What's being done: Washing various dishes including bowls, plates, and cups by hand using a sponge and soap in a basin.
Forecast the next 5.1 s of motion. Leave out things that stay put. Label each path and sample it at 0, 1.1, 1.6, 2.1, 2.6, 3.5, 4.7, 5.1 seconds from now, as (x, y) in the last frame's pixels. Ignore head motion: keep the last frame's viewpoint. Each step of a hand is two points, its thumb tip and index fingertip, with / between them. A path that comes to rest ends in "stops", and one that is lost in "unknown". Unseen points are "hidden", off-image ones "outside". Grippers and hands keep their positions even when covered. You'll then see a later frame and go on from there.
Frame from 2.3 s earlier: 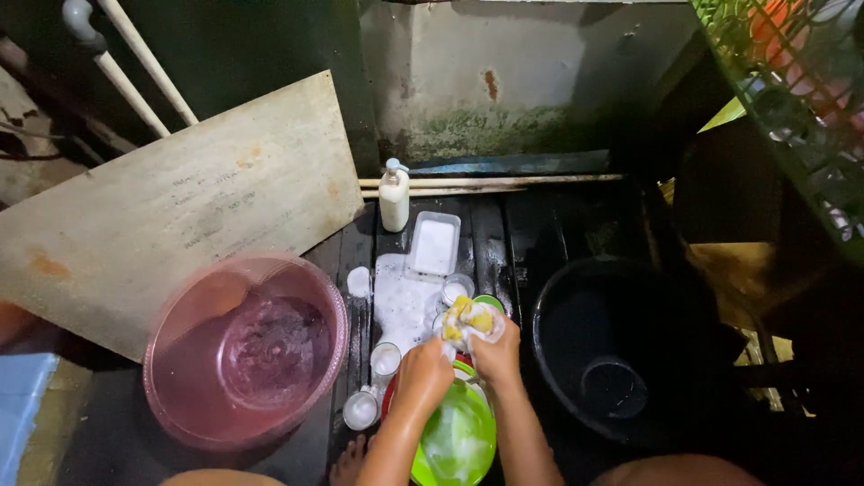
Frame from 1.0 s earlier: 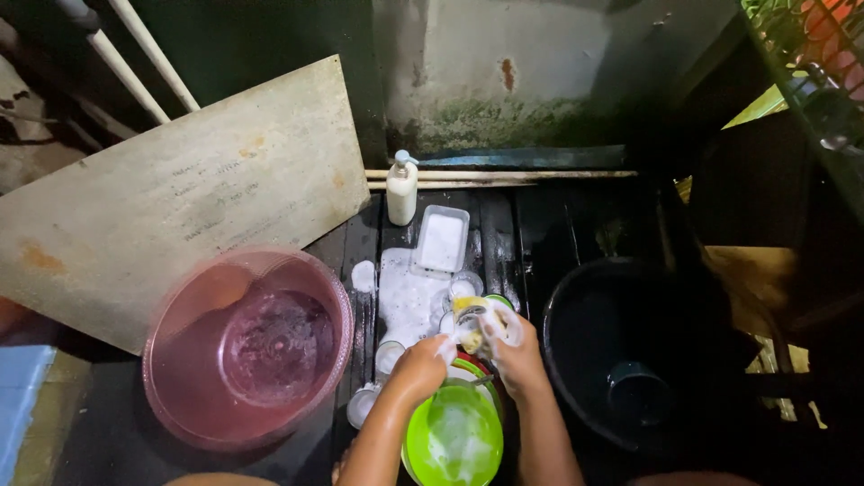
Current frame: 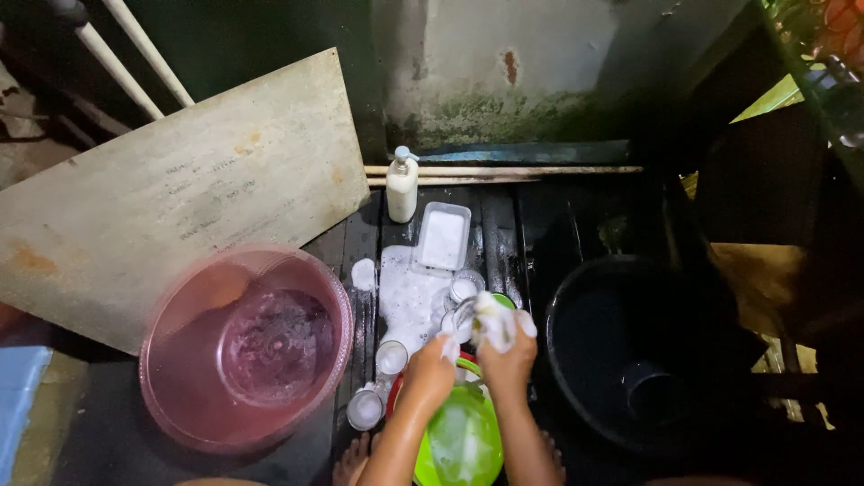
yellow sponge: (491, 321) (460, 353) (460, 357) (477, 335) (468, 331) (490, 315) (438, 245) (441, 243)
clear plastic container: (655, 397) (655, 397) (655, 397) (655, 397) (655, 397) (655, 397) (655, 397) (653, 361)
metal spoon: (459, 321) (426, 345) (424, 337) (408, 309) (452, 328) (427, 339) (429, 321) (442, 320)
left hand: (443, 358)/(453, 338) (416, 311)/(416, 309) (398, 299)/(411, 313) (407, 327)/(418, 313) (439, 352)/(451, 342) (416, 358)/(418, 342) (420, 341)/(435, 334) (437, 344)/(452, 339)
right hand: (480, 328)/(499, 315) (449, 363)/(451, 361) (458, 374)/(471, 346) (471, 349)/(470, 331) (469, 352)/(456, 334) (483, 319)/(502, 309) (450, 257)/(446, 246) (533, 302)/(523, 296)

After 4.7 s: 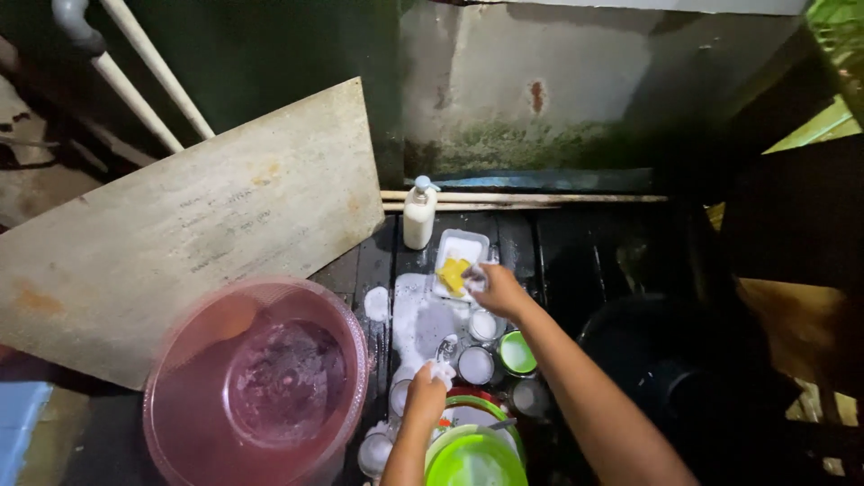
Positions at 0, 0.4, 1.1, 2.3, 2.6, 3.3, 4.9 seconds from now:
clear plastic container: (694, 398) (680, 388) (666, 379) (555, 315) (459, 283) (424, 294) (626, 346)
metal spoon: (444, 356) (459, 357) (485, 370) (489, 364) (463, 357) hidden (474, 349)
left hand: (435, 379)/(450, 371) (453, 383)/(468, 377) (472, 397)/(492, 389) (493, 366)/(502, 365) (458, 319)/(468, 322) (433, 318)/(444, 323) (487, 335)/(495, 342)
right hand: (468, 290)/(463, 277) (560, 349)/(548, 340) (677, 375)/(678, 371) (579, 323)/(574, 317) (477, 285)/(472, 285) (449, 283)/(435, 298) (635, 378)/(626, 369)

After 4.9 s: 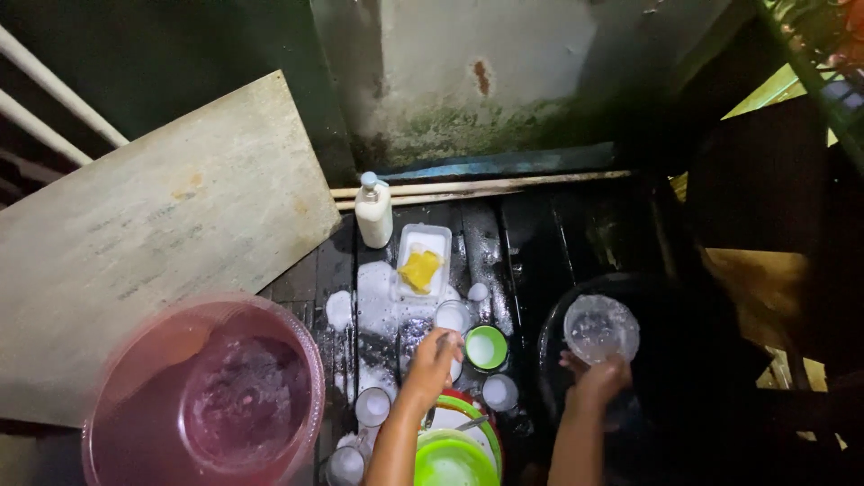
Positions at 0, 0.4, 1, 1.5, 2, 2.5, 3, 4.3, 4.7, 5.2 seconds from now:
clear plastic container: (601, 329) (529, 308) (470, 297) (467, 301) (468, 301) (620, 353) (596, 349) (488, 311) (475, 309) (479, 308)
metal spoon: (440, 351) (477, 360) (453, 362) (451, 360) (445, 364) (441, 343) (454, 347) (460, 352) (445, 356) (440, 350)
left hand: (452, 335)/(463, 341) (476, 348)/(490, 343) (451, 341)/(457, 350) (451, 347)/(456, 352) (441, 338)/(449, 322) (456, 344)/(451, 323) (460, 339)/(473, 331) (464, 347)/(472, 356) (449, 346)/(462, 349) (447, 354)/(451, 341)
right hand: (612, 360)/(603, 351) (526, 320)/(536, 306) (498, 314)/(502, 279) (499, 306)/(505, 279) (500, 311)/(509, 275) (597, 360)/(651, 353) (596, 363)/(589, 359) (518, 316)/(519, 286) (507, 320)/(511, 281) (513, 314)/(514, 275)

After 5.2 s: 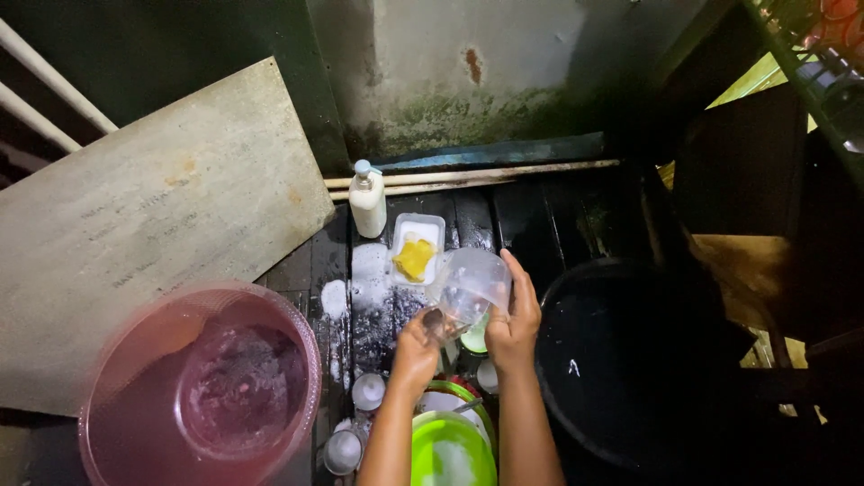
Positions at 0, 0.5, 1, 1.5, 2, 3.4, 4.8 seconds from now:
clear plastic container: (473, 285) (592, 298) (574, 327) (566, 306) (490, 294) (490, 300) (554, 306)
metal spoon: (435, 331) (449, 323) (452, 322) (462, 325) (453, 335) (287, 363) (278, 374)
left hand: (442, 334)/(445, 322) (448, 321)/(454, 298) (456, 327)/(454, 304) (470, 339)/(466, 311) (448, 337)/(449, 358) (277, 393)/(286, 378) (465, 391)/(458, 394)
right hand: (506, 291)/(506, 252) (595, 314)/(636, 299) (570, 346)/(598, 343) (591, 309)/(583, 300) (512, 289)/(523, 262) (516, 298)/(516, 295) (577, 309)/(577, 312)

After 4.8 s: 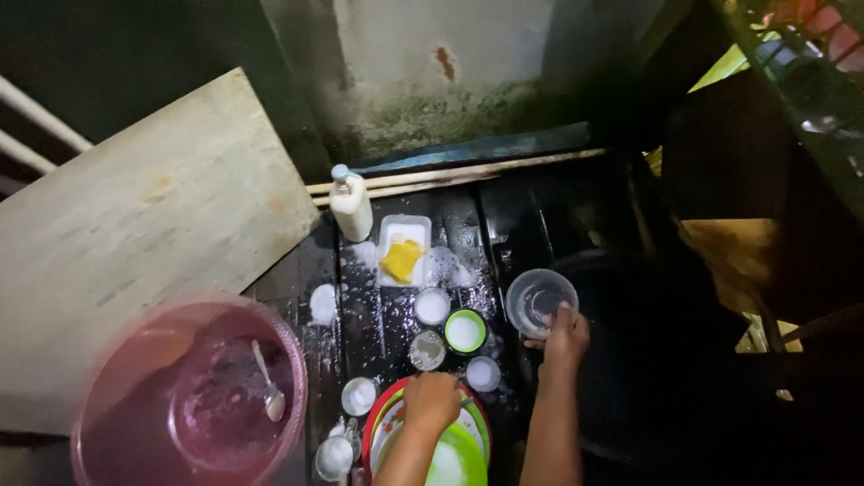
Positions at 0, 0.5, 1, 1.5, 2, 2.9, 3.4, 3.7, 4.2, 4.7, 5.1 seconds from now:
clear plastic container: (541, 302) (567, 313) (574, 334) (574, 323) (563, 301) (426, 309) (425, 315) (425, 316) (501, 294) (588, 334) (570, 340)
metal spoon: (463, 401) (467, 405) (454, 379) (416, 345) (414, 332) (397, 330) (370, 347) (362, 326) (384, 319) (387, 312) (389, 322)
left hand: (458, 392)/(452, 395) (463, 413)/(459, 399) (436, 392)/(454, 386) (420, 335)/(419, 335) (375, 329)/(368, 333) (387, 356)/(394, 321) (361, 334)/(370, 323) (373, 331)/(371, 324) (382, 343)/(394, 316) (379, 336)/(398, 317) (392, 333)/(405, 327)
right hand: (564, 305)/(566, 307) (585, 322)/(581, 326) (583, 340)/(600, 337) (567, 348)/(584, 344) (583, 309)/(576, 308) (446, 298)/(454, 289) (444, 302)/(454, 286) (437, 306)/(453, 284) (525, 284)/(530, 283) (579, 323)/(620, 327) (582, 336)/(587, 338)

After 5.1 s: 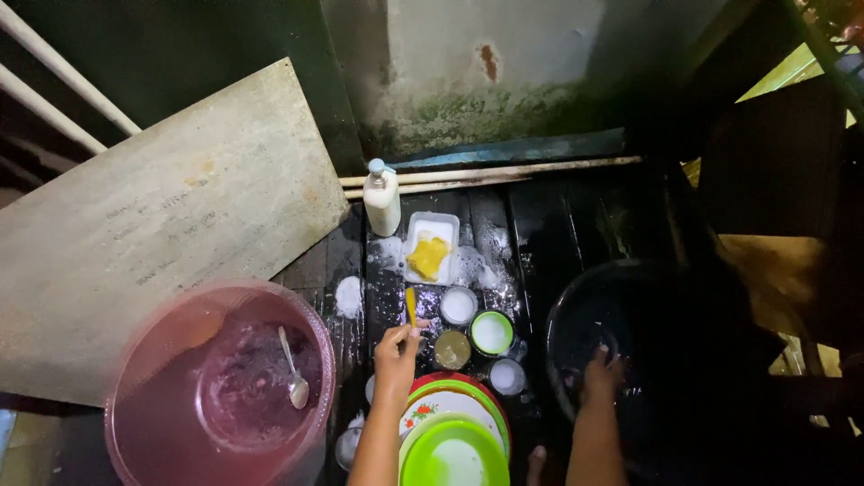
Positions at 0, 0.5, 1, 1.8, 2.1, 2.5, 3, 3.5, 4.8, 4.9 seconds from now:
clear plastic container: (591, 350) (605, 317) (532, 306) (465, 317) (467, 314) (458, 316) (467, 305) (492, 298) (467, 313) (457, 318)
metal spoon: (412, 319) (406, 322) (450, 314) (431, 328) (427, 340) (427, 345) (433, 341) (442, 344) (275, 347) (288, 352)
left hand: (414, 330)/(427, 325) (407, 328)/(421, 336) (447, 345)/(450, 342) (431, 346)/(430, 334) (415, 333)/(432, 338) (427, 354)/(424, 330) (433, 341)/(440, 345) (436, 348)/(441, 348) (290, 367)/(290, 358) (294, 377)/(298, 369)
right hand: (605, 346)/(609, 349) (633, 328)/(617, 330) (563, 300)/(553, 300) (484, 302)/(491, 283) (487, 300)/(493, 280) (474, 301)/(483, 278) (483, 297)/(496, 272) (502, 297)/(524, 268) (492, 300)/(496, 276) (477, 307)/(480, 282)

